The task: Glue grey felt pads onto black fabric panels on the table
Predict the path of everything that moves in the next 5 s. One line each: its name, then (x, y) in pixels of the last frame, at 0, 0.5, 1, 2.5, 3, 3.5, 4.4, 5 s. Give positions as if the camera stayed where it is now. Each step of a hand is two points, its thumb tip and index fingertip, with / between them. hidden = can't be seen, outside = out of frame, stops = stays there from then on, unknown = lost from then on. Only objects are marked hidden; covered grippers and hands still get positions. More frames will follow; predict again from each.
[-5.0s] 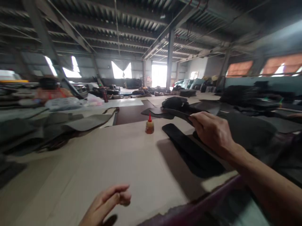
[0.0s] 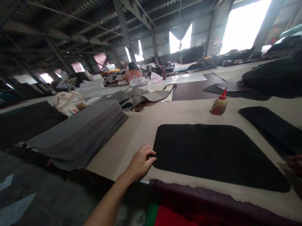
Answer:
glue bottle with red nozzle: (219, 105) (219, 105) (219, 105) hidden (215, 129) (202, 131) (205, 129) (201, 132)
left hand: (155, 159)/(156, 157) (148, 149)/(147, 153) unknown

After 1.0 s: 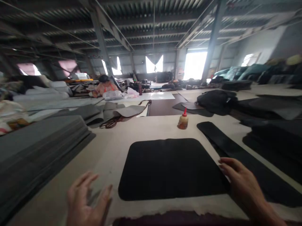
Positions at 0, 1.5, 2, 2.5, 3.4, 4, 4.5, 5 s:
glue bottle with red nozzle: (183, 121) hidden (180, 145) (170, 147) (173, 146) (170, 149) (170, 152) (169, 153)

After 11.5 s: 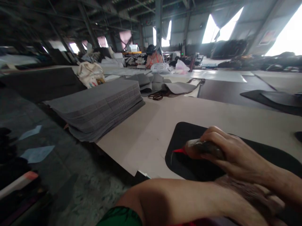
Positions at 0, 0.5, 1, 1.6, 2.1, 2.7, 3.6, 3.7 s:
glue bottle with red nozzle: (199, 149) (196, 130) (199, 119) (241, 126) (286, 140) outside outside outside
right hand: (204, 151)/(204, 149) (200, 131)/(203, 129) (201, 121)/(206, 118) (242, 128)/(247, 122) (291, 142)/(300, 137) outside unknown

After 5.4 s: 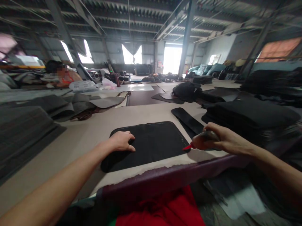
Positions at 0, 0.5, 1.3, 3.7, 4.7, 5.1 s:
glue bottle with red nozzle: hidden (179, 144) (129, 152) (164, 103) (163, 108) (163, 108)
left hand: (134, 150)/(134, 139) (128, 142)/(133, 141) (128, 141)/(133, 138) (125, 144)/(134, 141) stops

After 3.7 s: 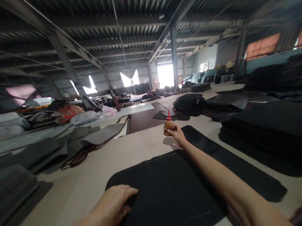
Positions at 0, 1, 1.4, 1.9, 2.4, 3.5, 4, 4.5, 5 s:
glue bottle with red nozzle: (169, 126) (169, 133) stops
long black fabric strip: (224, 157) (224, 157) (225, 162) (223, 161) (221, 160) (220, 161) (219, 160) (240, 157) hidden
left hand: (126, 212)/(139, 198) (126, 210)/(140, 192) (126, 210)/(140, 191) (126, 210)/(140, 190) (126, 211)/(140, 191) (126, 210)/(140, 190) (127, 211)/(141, 192) (128, 207)/(140, 193) outside
right hand: (168, 129)/(169, 128) (199, 146)/(201, 146) (199, 146)/(202, 148) (200, 145)/(201, 142) (199, 144)/(202, 145) (197, 143)/(200, 140) (199, 140)/(202, 141) (216, 125)/(219, 127) (265, 192)/(270, 199)

